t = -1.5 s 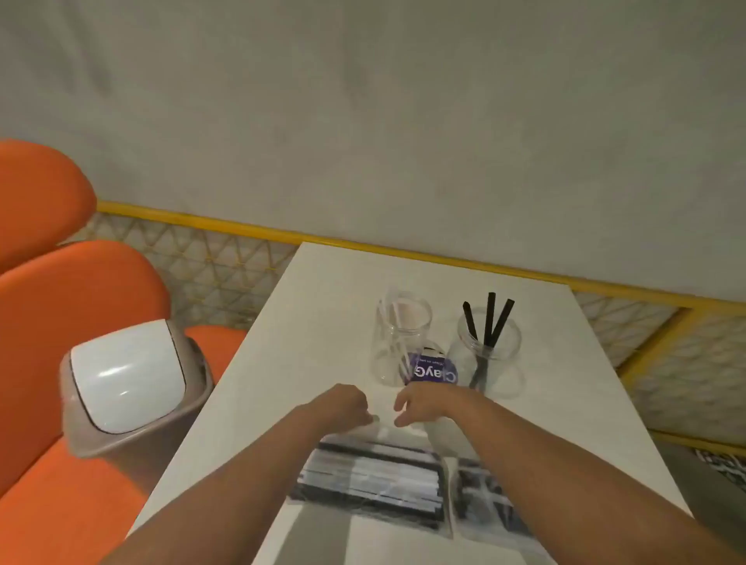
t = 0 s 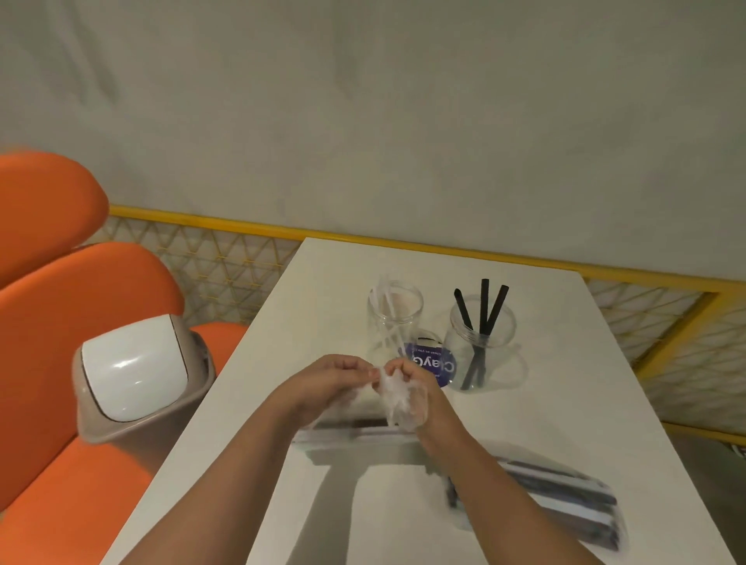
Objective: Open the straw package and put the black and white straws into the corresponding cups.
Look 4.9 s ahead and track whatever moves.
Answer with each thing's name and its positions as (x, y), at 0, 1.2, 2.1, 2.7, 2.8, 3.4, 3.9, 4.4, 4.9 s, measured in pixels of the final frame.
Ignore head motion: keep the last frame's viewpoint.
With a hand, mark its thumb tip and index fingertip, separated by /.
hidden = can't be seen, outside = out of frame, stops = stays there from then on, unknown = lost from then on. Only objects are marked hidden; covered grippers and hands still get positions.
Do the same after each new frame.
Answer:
clear plastic bag of straws: (367, 425) (350, 422) (339, 419) (338, 427) (338, 429) (333, 429) (343, 427) (343, 443) (339, 430)
left hand: (380, 379)/(381, 386) (355, 316)/(353, 289) (325, 328)/(337, 340) (337, 339)/(332, 349) (345, 350)/(338, 351) (268, 401)/(273, 395) (300, 415)/(311, 416) (286, 410)/(285, 403) (293, 403)/(290, 398)
right hand: (378, 392)/(378, 383) (345, 381)/(350, 383) (356, 349)/(342, 360) (334, 360)/(338, 377) (348, 355)/(347, 365) (367, 433)/(366, 412) (400, 385)/(392, 374) (368, 405)/(368, 406) (408, 423)/(401, 433)

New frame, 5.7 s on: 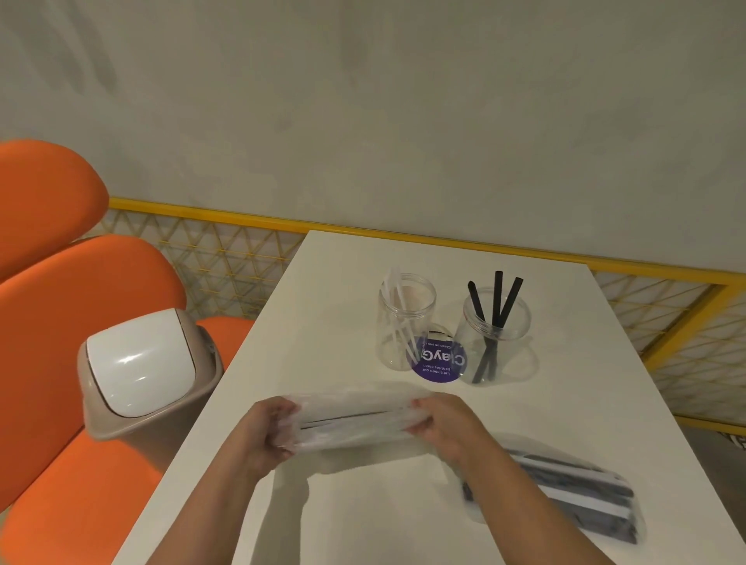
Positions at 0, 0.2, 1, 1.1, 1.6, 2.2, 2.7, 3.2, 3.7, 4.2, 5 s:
clear plastic bag of straws: (352, 421) (361, 418) (365, 417) (368, 413) (366, 419) (373, 431) (373, 446) (374, 453) (369, 459) (372, 466) (385, 453)
first handful of black and white straws: hidden hidden hidden hidden (388, 411) (372, 416) (367, 431) (363, 432) (353, 415) (362, 383) (383, 380)
left hand: (298, 415)/(293, 411) (307, 396)/(314, 405) (393, 425)/(408, 419) (384, 416)/(395, 396) (374, 423)/(375, 396) (369, 419)/(371, 389) (372, 422)/(365, 413) (371, 435)/(363, 440) (363, 417)/(358, 413) (388, 382)/(382, 384) (410, 345)/(415, 359)
right hand: (412, 406)/(405, 402) (420, 407)/(419, 393) (417, 387)/(414, 410) (412, 391)/(428, 377) (414, 410)/(415, 381) (404, 419)/(409, 391) (415, 412)/(418, 422) (415, 407)/(422, 416) (417, 426)/(425, 430) (419, 438)/(422, 425) (397, 319)/(393, 335)

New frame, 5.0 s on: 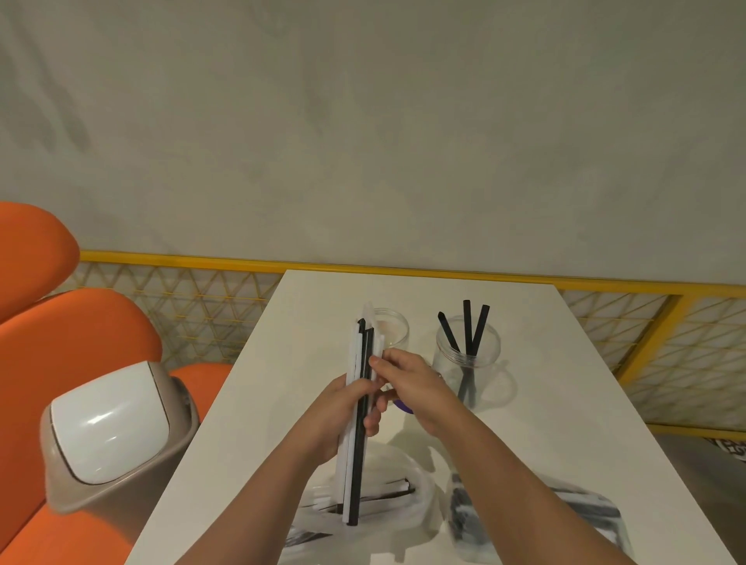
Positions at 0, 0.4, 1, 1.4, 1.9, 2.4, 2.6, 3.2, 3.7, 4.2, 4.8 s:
first handful of black and white straws: (358, 419) (366, 425) (343, 387) (348, 384) (361, 387) (372, 390) (372, 393) (380, 390) (349, 384) (337, 380) (359, 375)
few white straws: hidden (386, 410) (407, 283) (391, 338) hidden hidden hidden hidden hidden hidden hidden
black straw: hidden hidden hidden hidden (369, 389) (387, 388) (422, 367) (438, 383) (450, 319) (423, 324) (471, 289)
few white straws: hidden hidden hidden hidden hidden hidden hidden (391, 387) (405, 312) (391, 325) hidden
black straw: hidden hidden hidden hidden hidden (372, 388) (373, 392) (381, 386) (354, 382) (340, 379) (364, 373)
left hand: (382, 382)/(387, 396) (382, 392)/(402, 390) (353, 348)/(351, 359) (359, 342)/(356, 359) (372, 347)/(373, 359) (382, 351)/(404, 363) (386, 359)/(402, 372) (392, 349)/(413, 379) (366, 349)/(382, 352) (348, 343)/(361, 344) (374, 336)/(390, 336)
right hand: (369, 356)/(366, 373) (383, 358)/(371, 368) (429, 234)/(416, 239) (388, 292)/(383, 294) (349, 316)/(351, 320) (387, 312)/(387, 323) (402, 290)/(400, 300) (382, 325)/(389, 342) (425, 252)/(425, 264) (397, 271)/(399, 277) (461, 214)/(454, 226)

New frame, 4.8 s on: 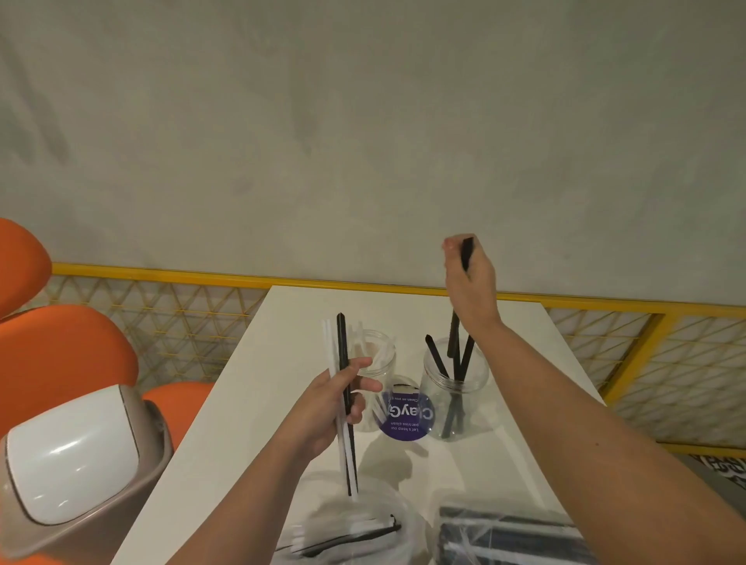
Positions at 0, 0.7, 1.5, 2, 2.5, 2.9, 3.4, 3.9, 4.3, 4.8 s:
clear plastic bag of straws: (350, 531) (350, 531) (350, 531) (350, 531) (350, 531) (350, 531) (350, 531) (335, 564) outside (331, 557)
first handful of black and white straws: (343, 404) (372, 405) (366, 397) (366, 393) (380, 359) (399, 305) hidden hidden hidden hidden
black straw: (347, 404) (379, 403) (473, 309) (456, 389) hidden hidden hidden hidden hidden hidden
left hand: (358, 362)/(376, 363) (389, 358)/(414, 360) (385, 358)/(405, 376) (385, 355)/(404, 374) (402, 368)/(405, 371) (349, 363)/(334, 330) (338, 387)/(343, 348) (337, 525)/(350, 526) (364, 547)/(362, 515) (360, 540)/(347, 502)
right hand: (448, 238)/(441, 250) (415, 291)/(411, 289) (475, 250)/(476, 248) (441, 313)/(442, 303) (383, 312)/(373, 325) (413, 257)/(399, 264) (383, 310)/(392, 287) (364, 511)/(354, 506) outside/(363, 488) (383, 544)/(365, 491)

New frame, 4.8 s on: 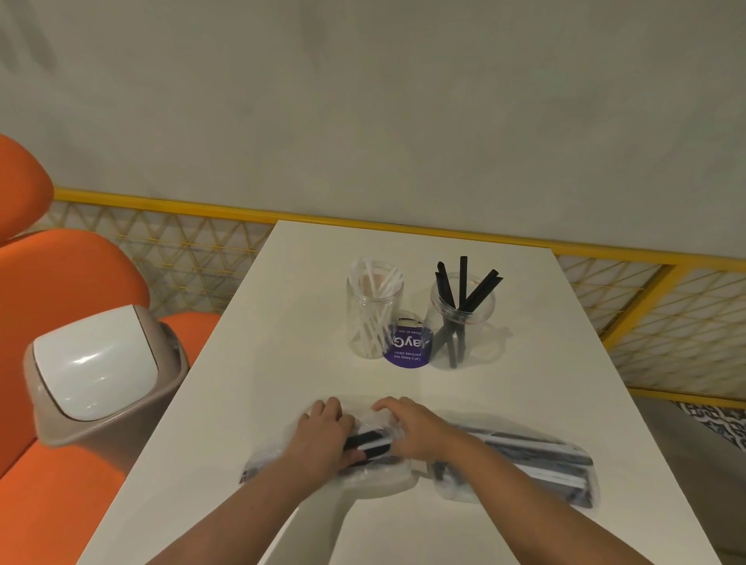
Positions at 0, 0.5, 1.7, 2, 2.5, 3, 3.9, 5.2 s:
clear plastic bag of straws: (338, 454) (338, 461) (354, 443) stops
second handful of black and white straws: (356, 444) (350, 445) (342, 378) (359, 355) (370, 353) (380, 352) (385, 349) (375, 320)
few black straws: hidden hidden hidden (371, 355) (449, 310) (454, 296) (452, 288) hidden
black straw: hidden hidden (329, 380) (343, 354) (359, 355) (371, 354) (382, 350) (370, 320)
left hand: (364, 445)/(352, 415) (357, 491)/(357, 443) (366, 365)/(373, 363) (377, 330)/(389, 326) (398, 331)/(403, 337) (411, 325)/(416, 326) (421, 326)/(427, 324) (401, 284)/(413, 288)
right hand: (384, 448)/(369, 405) (398, 410)/(390, 410) (384, 378)/(373, 363) (381, 312)/(376, 316) (397, 254)/(395, 259) (395, 263)/(414, 280) (435, 232)/(427, 247) (380, 257)/(376, 263)

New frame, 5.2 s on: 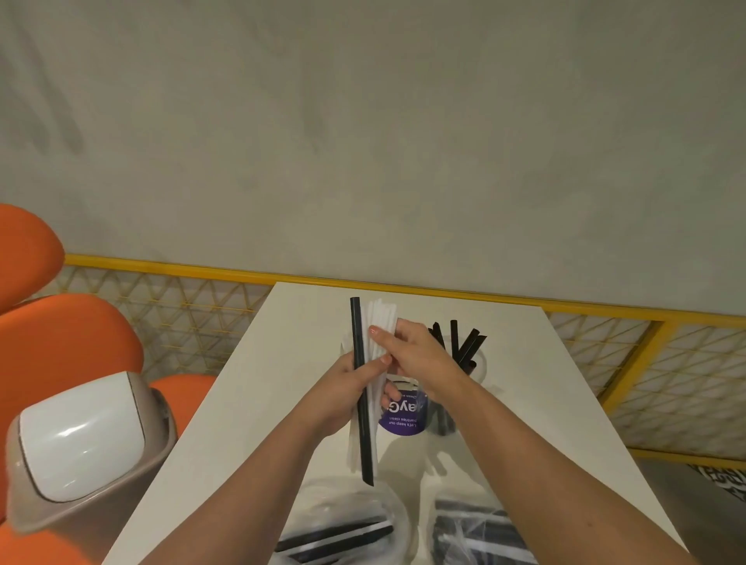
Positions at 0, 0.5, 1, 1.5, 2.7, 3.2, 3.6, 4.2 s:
second handful of black and white straws: (366, 390) (325, 385) (312, 378) (320, 376) (371, 378) (371, 376) (374, 372) (386, 319)
bunch of white straws: (379, 367) (402, 311) (381, 326) hidden hidden hidden hidden hidden
black straw: (361, 390) (324, 386) (311, 380) (320, 377) (450, 284) (458, 356) hidden hidden
left hand: (391, 354)/(404, 356) (341, 355)/(358, 353) (326, 344)/(343, 344) (337, 338)/(347, 351) (402, 342)/(392, 364) (392, 340)/(394, 361) (407, 353)/(404, 362) (366, 363)/(340, 317)
right hand: (370, 327)/(367, 332) (419, 263)/(410, 266) (386, 285)/(384, 285) (352, 290)/(354, 277) (491, 234)/(511, 218) (459, 312)/(457, 301) (376, 320)/(369, 317) (398, 275)/(387, 279)

